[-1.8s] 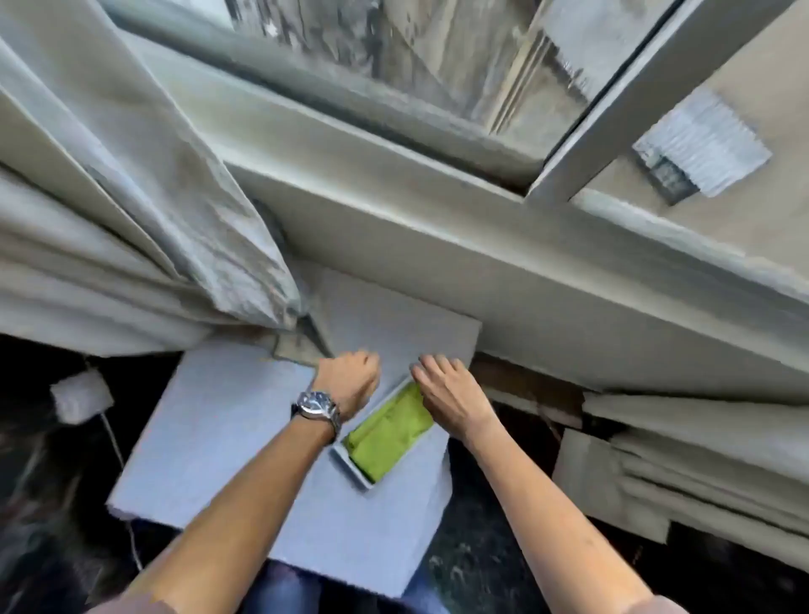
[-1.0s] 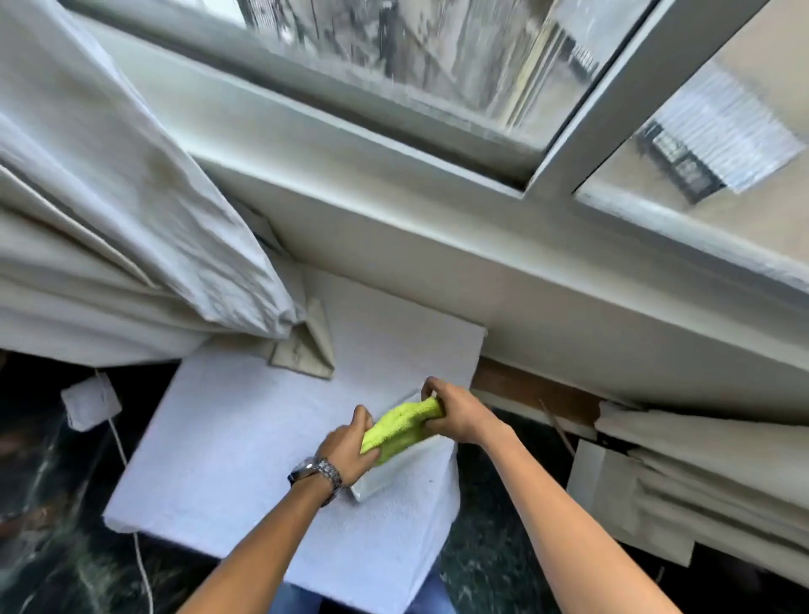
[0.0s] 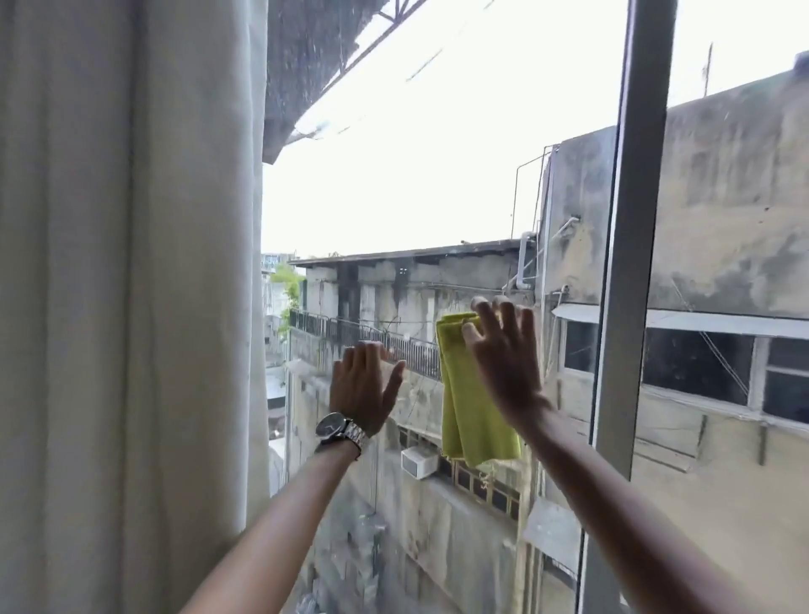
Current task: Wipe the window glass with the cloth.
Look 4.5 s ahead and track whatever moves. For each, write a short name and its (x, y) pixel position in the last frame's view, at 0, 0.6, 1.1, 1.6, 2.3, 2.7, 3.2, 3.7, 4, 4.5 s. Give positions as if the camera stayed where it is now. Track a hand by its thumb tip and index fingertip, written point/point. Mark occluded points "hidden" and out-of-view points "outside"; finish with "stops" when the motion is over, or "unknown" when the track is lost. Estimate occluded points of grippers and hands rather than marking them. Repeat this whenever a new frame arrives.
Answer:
yellow-green folded cloth: (478, 389) (459, 338) (465, 397) (427, 390) (461, 390) (416, 410) (411, 429) (385, 432) (386, 397) (485, 378)
left hand: (398, 362)/(379, 359) (341, 309)/(339, 278) (338, 313)/(338, 281) stops
right hand: (483, 345)/(477, 331) (409, 324)/(452, 285) (414, 408)/(446, 355) (375, 414)/(398, 348) (422, 387)/(469, 339) (374, 419)/(405, 372) (368, 448)/(392, 391) (347, 445)/(368, 395) (356, 385)/(382, 349) (458, 361)/(505, 323)

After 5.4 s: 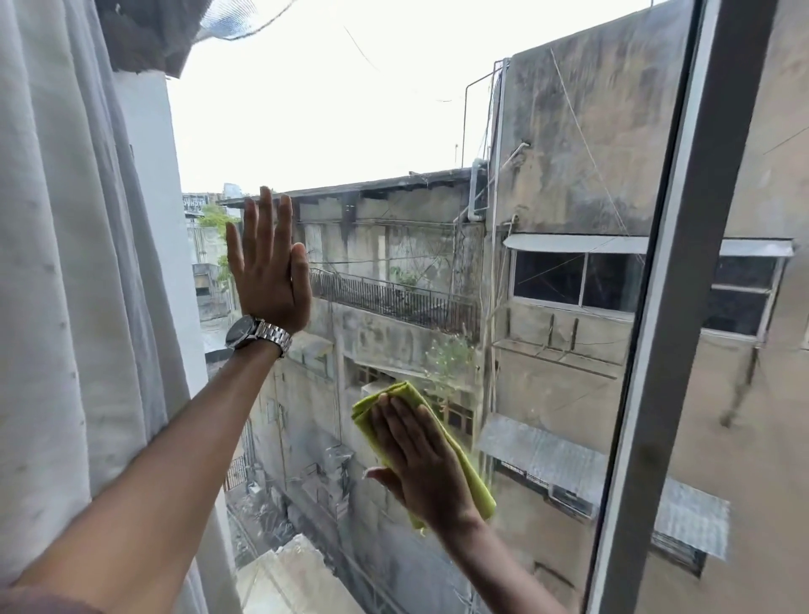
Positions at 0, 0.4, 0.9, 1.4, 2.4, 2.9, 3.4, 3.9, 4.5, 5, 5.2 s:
yellow-green folded cloth: (423, 456) (488, 243) (501, 306) (367, 250) (404, 363) (432, 202) (524, 356) (384, 362) (445, 230) (425, 367) (456, 297)
left hand: (293, 245)/(277, 198) (292, 244)/(279, 199) (293, 246)/(276, 201) (263, 247)/(239, 208) (272, 244)/(255, 200) (290, 249)/(275, 204) (295, 248)/(282, 203) (278, 246)/(263, 205) (282, 247)/(266, 205) stops
right hand: (373, 466)/(386, 404) (433, 214)/(505, 169) (447, 305)/(500, 230) (287, 266)/(332, 176) (348, 368)/(359, 307) (374, 174)/(433, 125) (474, 341)/(523, 280) (326, 372)/(337, 305) (383, 209)/(448, 146) (387, 362)/(413, 297) (408, 283)/(465, 219)

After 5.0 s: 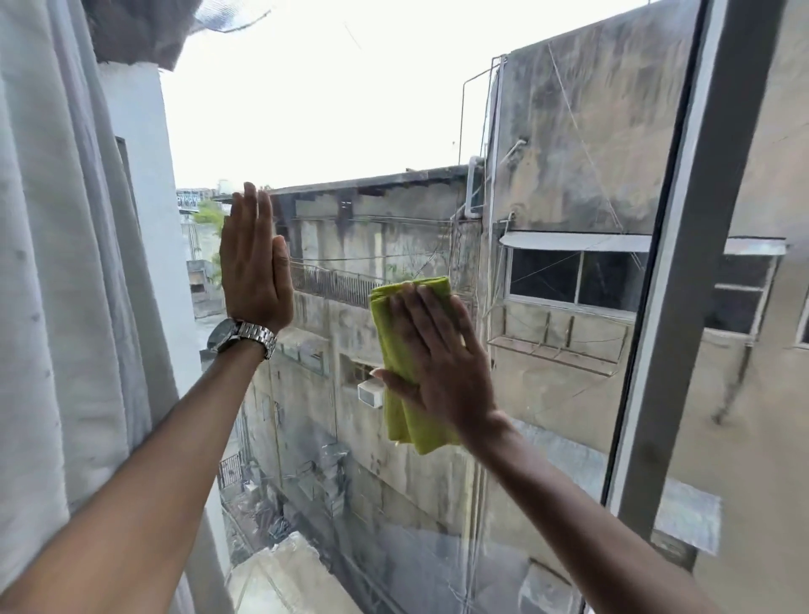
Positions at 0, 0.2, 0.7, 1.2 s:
yellow-green folded cloth: (418, 363) (450, 292) (375, 245) (415, 535)
left hand: (273, 240)/(255, 197) (275, 239)/(256, 196) (309, 233)/(293, 227) (420, 577)/(414, 564)
right hand: (379, 358)/(406, 292) (401, 277)/(460, 212) (387, 187)/(368, 152) (435, 503)/(432, 483)

